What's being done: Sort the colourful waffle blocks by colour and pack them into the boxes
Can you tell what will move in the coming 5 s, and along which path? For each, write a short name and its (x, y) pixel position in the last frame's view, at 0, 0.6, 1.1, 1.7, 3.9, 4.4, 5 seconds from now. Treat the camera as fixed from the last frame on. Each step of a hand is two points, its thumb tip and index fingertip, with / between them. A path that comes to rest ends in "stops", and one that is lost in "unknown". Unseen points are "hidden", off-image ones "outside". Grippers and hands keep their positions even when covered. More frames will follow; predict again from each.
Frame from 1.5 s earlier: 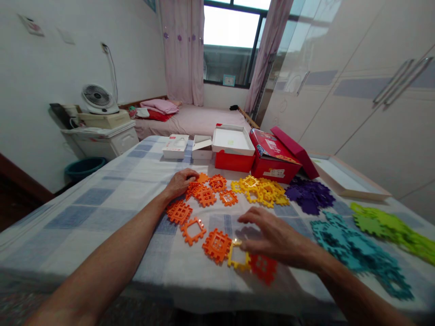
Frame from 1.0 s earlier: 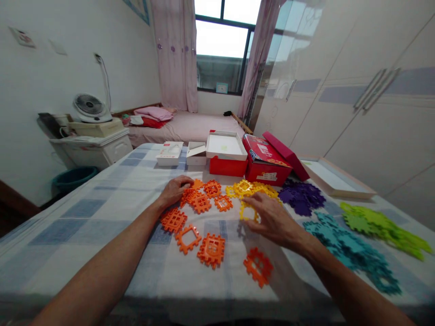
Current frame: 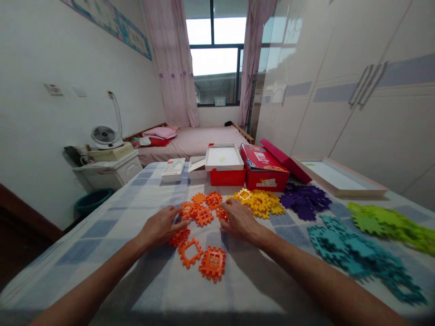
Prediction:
orange waffle block: (223, 214) (219, 201) hidden hidden hidden hidden hidden
orange window waffle block: (213, 263) (213, 263) (221, 273) (230, 242) hidden hidden hidden
orange open-frame waffle block: (191, 253) (207, 258) hidden hidden hidden hidden hidden
orange lattice waffle block: (179, 236) (200, 240) (214, 237) (222, 223) hidden hidden hidden
pile of orange waffle blocks: (201, 208) (201, 208) (205, 209) (209, 213) (207, 230) stops
left hand: (189, 219)/(186, 212) (206, 245)/(211, 228) (196, 208)/(195, 201) (207, 196)/(208, 194) (284, 237)/(299, 226) unknown
right hand: (223, 218)/(221, 211) (214, 209)/(214, 195) (224, 302)/(212, 253) (233, 257)/(230, 219) unknown

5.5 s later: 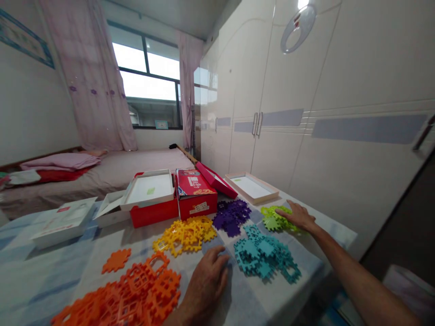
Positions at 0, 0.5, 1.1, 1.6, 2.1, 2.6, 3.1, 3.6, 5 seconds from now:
bunch of lime green waffle blocks: hidden (276, 211) (294, 198) (262, 183) (255, 190) (255, 190) (255, 190) (255, 190) hidden
bunch of lime green waffle blocks: hidden hidden hidden (262, 206) (261, 206) (261, 204) (263, 202) (267, 182) (256, 190)
bunch of lime green waffle blocks: hidden hidden hidden hidden hidden hidden hidden (275, 221) (288, 201)
right hand: (278, 209)/(287, 200) (270, 211)/(274, 204) (293, 201)/(295, 194) (263, 172)/(267, 168) (260, 209)/(268, 203) (259, 213)/(265, 202) (263, 208)/(268, 198) (262, 181)/(273, 178) (280, 201)/(283, 196)

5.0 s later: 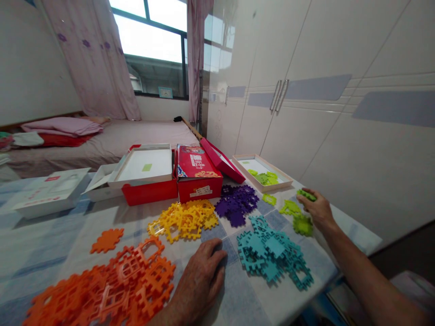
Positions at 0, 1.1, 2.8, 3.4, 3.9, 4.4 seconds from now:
bunch of lime green waffle blocks: (307, 195) (267, 177) hidden hidden hidden hidden
bunch of lime green waffle blocks: (298, 217) (299, 216) (288, 214) (259, 172) stops
right hand: (295, 194)/(300, 188) (295, 213)/(300, 218) (284, 210)/(288, 202) (273, 170)/(277, 167) (267, 199)/(270, 197) (258, 167)/(264, 158)

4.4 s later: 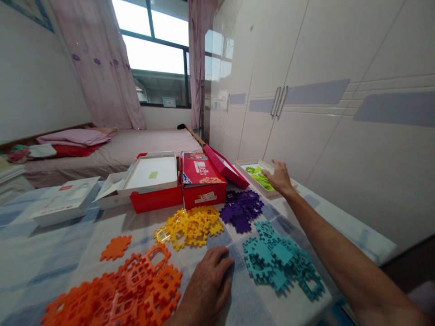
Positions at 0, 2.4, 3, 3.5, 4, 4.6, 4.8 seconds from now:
magenta box lid: (226, 167) (273, 166) (268, 171) stops
right hand: (261, 171)/(266, 162) (291, 174)/(294, 172) (285, 178)/(285, 180) (280, 181)/(281, 184) (276, 194)/(275, 197) (254, 190)/(251, 190) (232, 198)/(226, 189)

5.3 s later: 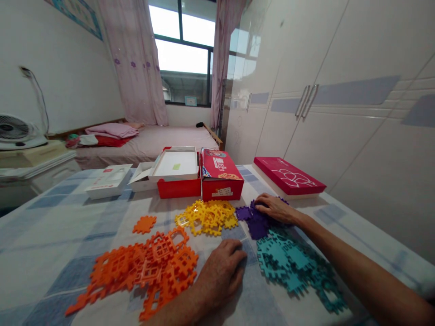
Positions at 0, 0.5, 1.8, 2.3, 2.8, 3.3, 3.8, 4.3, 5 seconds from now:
red printed box with hinged lid: (221, 176) (221, 176) (243, 173) (252, 178) stops
bunch of purple waffle blocks: hidden hidden (276, 213) (276, 213) (276, 213) (273, 208) (287, 204) (276, 163) (248, 177)
right hand: (256, 205)/(253, 204) (270, 203)/(269, 198) (279, 150)/(275, 150) (296, 162)/(296, 161) (283, 184)/(284, 187) (267, 210)/(271, 201) (279, 199)/(284, 198) (275, 153)/(279, 155) (295, 230)/(294, 226)

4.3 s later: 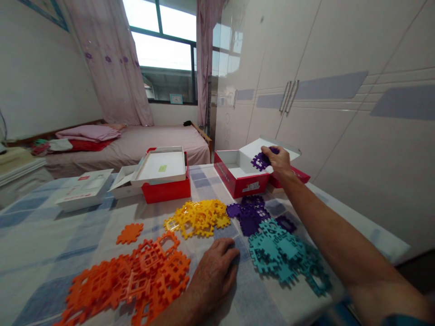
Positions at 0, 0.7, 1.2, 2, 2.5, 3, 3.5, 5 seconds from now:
bunch of purple waffle blocks: (264, 158) (238, 174) (238, 174) (238, 174) hidden hidden hidden hidden
bunch of purple waffle blocks: (254, 203) (254, 203) (251, 204) (261, 189) (233, 170) stops
right hand: (262, 148)/(266, 150) (285, 222)/(283, 218) (252, 201)/(257, 201) (255, 193)/(257, 187) (244, 180)/(243, 172) (240, 241)/(228, 209) (247, 219)/(232, 206) (260, 219)/(264, 212)

